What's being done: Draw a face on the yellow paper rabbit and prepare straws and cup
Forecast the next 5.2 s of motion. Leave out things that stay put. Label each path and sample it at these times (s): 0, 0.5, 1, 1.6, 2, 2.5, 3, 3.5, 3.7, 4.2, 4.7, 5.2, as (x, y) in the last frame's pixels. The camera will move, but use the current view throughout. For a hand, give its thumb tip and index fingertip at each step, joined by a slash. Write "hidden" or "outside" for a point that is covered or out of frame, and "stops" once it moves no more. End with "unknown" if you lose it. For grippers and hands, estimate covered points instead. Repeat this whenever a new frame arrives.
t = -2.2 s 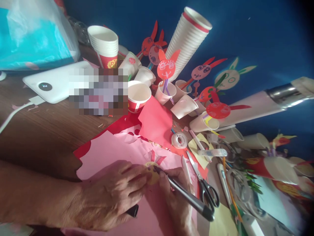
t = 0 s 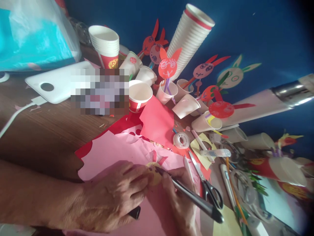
black and silver marker pen: (189, 194) (188, 208) (165, 206) (194, 197) (188, 190) (186, 189) (186, 191) (189, 190) (188, 192) stops
left hand: (140, 215)/(154, 187) (142, 220)/(156, 189) (136, 207)/(156, 186) (143, 216)/(156, 190) (143, 213)/(155, 188) (144, 214)/(157, 187) (145, 214)/(156, 187) (146, 212)/(157, 186) (146, 213)/(158, 186) (146, 212)/(159, 185) (145, 212)/(162, 185) (145, 212)/(160, 186)
right hand: (165, 172)/(167, 178) (175, 189)/(173, 179) (159, 192)/(155, 185) (172, 176)/(170, 174) (165, 169)/(164, 179) (162, 170)/(163, 180) (165, 172)/(166, 180) (167, 171)/(166, 179) (166, 171)/(167, 179) (168, 173)/(168, 180) unknown

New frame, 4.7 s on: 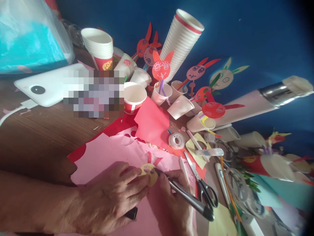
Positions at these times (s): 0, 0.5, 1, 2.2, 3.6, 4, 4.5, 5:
black and silver marker pen: (184, 193) (184, 193) (186, 196) (188, 197) (149, 209) (178, 223) (158, 219) hidden
left hand: (140, 215)/(157, 186) (140, 215)/(155, 188) (140, 216)/(154, 188) (139, 216)/(153, 187) (133, 216)/(147, 198) (133, 215)/(147, 199) (133, 216)/(141, 201) (134, 221)/(142, 199)

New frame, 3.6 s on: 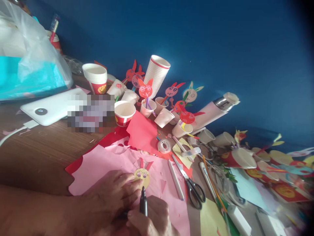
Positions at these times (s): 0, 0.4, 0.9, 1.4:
black and silver marker pen: (143, 205) (167, 211) (151, 211) hidden
left hand: (130, 218)/(141, 200) (129, 218)/(142, 200) (130, 221)/(136, 204) (131, 223)/(137, 202)
right hand: (136, 216)/(130, 218) (161, 192)/(155, 193) (155, 195)/(143, 182) unknown

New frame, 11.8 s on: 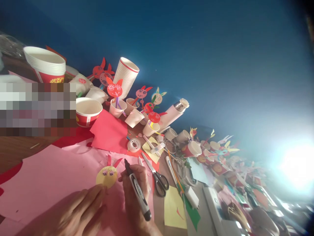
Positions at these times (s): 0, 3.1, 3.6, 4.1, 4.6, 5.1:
black and silver marker pen: (137, 189) (132, 183) (134, 182) (137, 181) (133, 187) (130, 188)
right hand: (127, 176)/(126, 174) (114, 178)/(117, 181) unknown

